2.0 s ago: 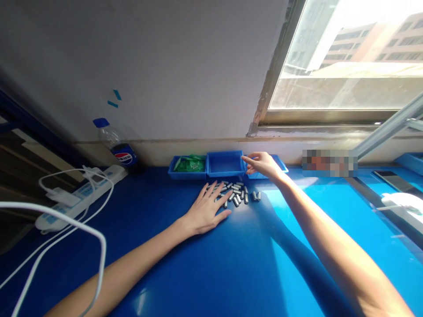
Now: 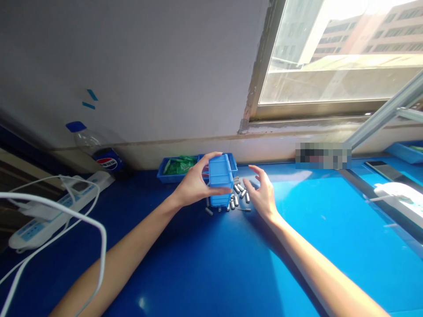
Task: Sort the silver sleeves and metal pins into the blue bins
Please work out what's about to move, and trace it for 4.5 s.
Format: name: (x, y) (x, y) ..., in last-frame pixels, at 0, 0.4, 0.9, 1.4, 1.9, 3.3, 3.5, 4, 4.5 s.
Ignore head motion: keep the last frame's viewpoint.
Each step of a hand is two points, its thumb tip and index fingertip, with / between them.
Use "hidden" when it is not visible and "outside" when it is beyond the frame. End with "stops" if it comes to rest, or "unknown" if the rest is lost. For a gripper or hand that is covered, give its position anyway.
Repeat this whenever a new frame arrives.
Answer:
blue plastic bin: (221, 180) (231, 175) (252, 162) (263, 162) (258, 164) stops
blue plastic bin: (176, 169) (176, 169) (176, 169) (176, 169) (176, 169) (168, 173) (159, 169) (173, 182) (193, 167)
left hand: (232, 193)/(222, 156) (245, 187)/(234, 151) (219, 162)/(223, 163) (228, 176)/(231, 172) (222, 184)/(228, 176) (190, 195)/(195, 195) (190, 186)/(191, 183) (175, 191)/(191, 173) (216, 183)/(201, 158)
right hand: (245, 179)/(248, 167) (234, 195)/(234, 195) (266, 165)/(258, 167) (264, 167)/(260, 168) (246, 197)/(244, 178) (184, 178)/(188, 180) (184, 175)/(187, 177) (203, 180)/(205, 163) (211, 186)/(208, 164)

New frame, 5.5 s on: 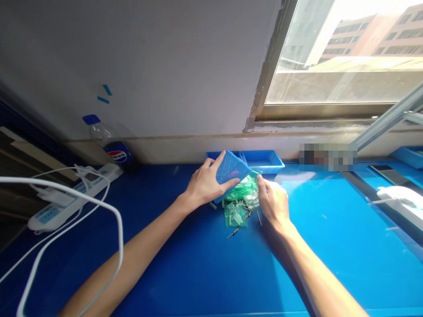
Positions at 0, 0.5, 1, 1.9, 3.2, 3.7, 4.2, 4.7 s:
blue plastic bin: (231, 171) (204, 166) (181, 162) (186, 163) stops
right hand: (259, 177)/(255, 191) (209, 190)/(209, 178) (196, 173)/(196, 174) (247, 163)/(247, 167) (272, 166)/(269, 165) (265, 165)/(265, 175) (260, 173)/(264, 188) (246, 187)/(250, 187)

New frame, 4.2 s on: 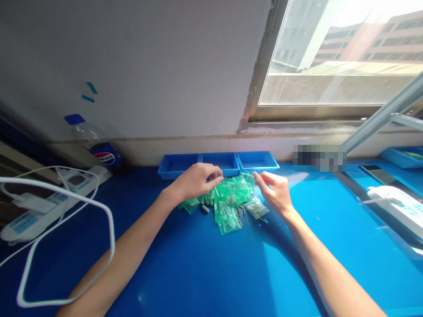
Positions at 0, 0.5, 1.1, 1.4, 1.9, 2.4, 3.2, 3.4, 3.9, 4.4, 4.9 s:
small green parts bag: hidden (232, 187) (236, 187) (234, 188) (208, 177) (186, 168) hidden hidden hidden hidden hidden
small green parts bag: hidden hidden hidden hidden (245, 184) (253, 170) (190, 158) hidden hidden hidden hidden
small green parts bag: hidden hidden hidden hidden hidden hidden hidden (238, 190) (241, 188) (243, 188) (234, 179)
left hand: (222, 180)/(221, 182) (221, 186)/(218, 189) (231, 191)/(225, 193) (228, 190)/(224, 192) (206, 167)/(203, 166) (225, 182)/(224, 182) (191, 160)/(189, 164) (203, 165)/(200, 167) (227, 199)/(229, 195) (230, 198)/(230, 193) (231, 180)/(229, 182)
right hand: (254, 176)/(258, 190) (240, 190)/(244, 190) (239, 188)/(245, 195) (238, 186)/(242, 189) (252, 177)/(263, 185) (256, 173)/(264, 174) (242, 179)/(253, 185) (240, 182)/(250, 187) (245, 180)/(251, 182) (249, 177)/(253, 178) (243, 180)/(251, 174)

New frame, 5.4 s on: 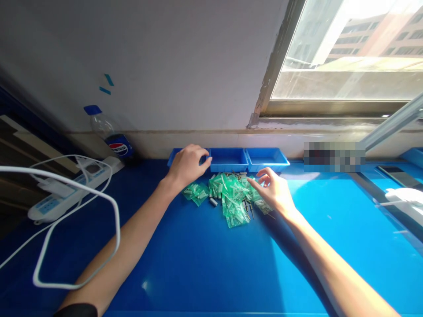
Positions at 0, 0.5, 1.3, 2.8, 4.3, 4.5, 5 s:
small green parts bag: (246, 187) (248, 175) (245, 176) hidden hidden hidden hidden
small pale green parts bag: (263, 205) (263, 205) (263, 205) (263, 205) (247, 179) (246, 178) (199, 155)
left hand: (209, 158)/(208, 158) (242, 184)/(240, 183) (243, 180)/(237, 184) (243, 181)/(239, 184) (244, 182)/(242, 185) (240, 182)/(239, 185) (200, 152)/(201, 156)
right hand: (248, 179)/(256, 179) (253, 172)/(260, 168) (251, 178)/(255, 168) (254, 172)/(259, 167) (254, 181)/(253, 172) (252, 181)/(252, 173) (241, 183)/(247, 179)

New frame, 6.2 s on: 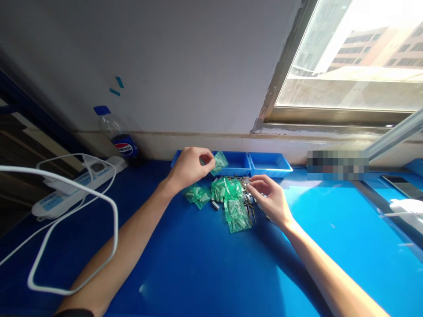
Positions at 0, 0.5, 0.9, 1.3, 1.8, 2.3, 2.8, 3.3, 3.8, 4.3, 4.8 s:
small green parts bag: (223, 188) (224, 187) (229, 186) (230, 182) hidden hidden hidden hidden hidden hidden hidden
small green parts bag: hidden hidden hidden hidden (222, 188) (230, 188) (229, 171) (212, 156) hidden hidden hidden
small green parts bag: (193, 194) (193, 194) (193, 194) (193, 194) (193, 194) (193, 194) (193, 194) (193, 194) (199, 191) (211, 176) (230, 179)
left hand: (214, 162)/(214, 165) (220, 195)/(227, 176) (224, 189)/(231, 178) (234, 180)/(231, 177) (218, 173)/(218, 168) (219, 191)/(229, 182) (224, 168)/(227, 163) (209, 155)/(212, 153) (197, 199)/(207, 185) (209, 179)/(221, 172) (231, 181)/(234, 170)
right hand: (244, 185)/(248, 183) (235, 178)/(238, 183) (239, 183)/(240, 183) (235, 187)/(235, 183) (240, 181)/(240, 183) (240, 180)/(241, 182) (238, 181)/(239, 176) (242, 178)/(240, 181) (244, 178)/(241, 181) (240, 181)/(240, 182) (237, 185)/(237, 185)

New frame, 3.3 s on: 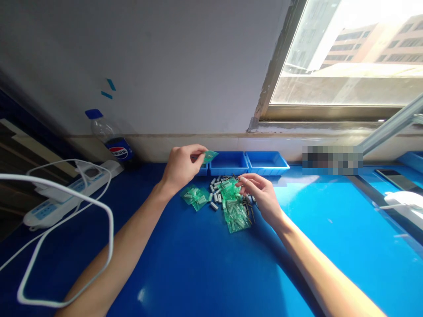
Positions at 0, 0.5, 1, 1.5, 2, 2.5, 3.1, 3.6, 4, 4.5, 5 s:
small green parts bag: (190, 195) (198, 192) (208, 177) (227, 179) (199, 161) hidden hidden hidden hidden hidden hidden
small green parts bag: (199, 200) (199, 200) (199, 200) (199, 200) (199, 200) (205, 196) (228, 178) (200, 158) hidden hidden hidden
small green parts bag: (231, 189) (231, 189) (231, 189) (231, 189) (231, 189) (231, 189) (231, 189) (231, 189) (231, 189) (233, 187) (234, 181)
left hand: (206, 156)/(209, 154) (195, 201)/(205, 186) (207, 180)/(218, 172) (229, 181)/(232, 170) (195, 167)/(203, 166) (202, 213)/(206, 191) (232, 186)/(234, 165) (197, 155)/(203, 152) (207, 166)/(207, 171) (228, 185)/(229, 175) (231, 182)/(229, 179)
right hand: (240, 178)/(238, 180) (241, 178)/(239, 181) (237, 181)/(238, 182) (235, 185)/(235, 185) (240, 179)/(238, 181) (240, 181)/(237, 184) (235, 185)/(233, 185) (239, 181)/(239, 179) (235, 186)/(236, 181) (239, 184)/(240, 181) (241, 179)/(246, 175)

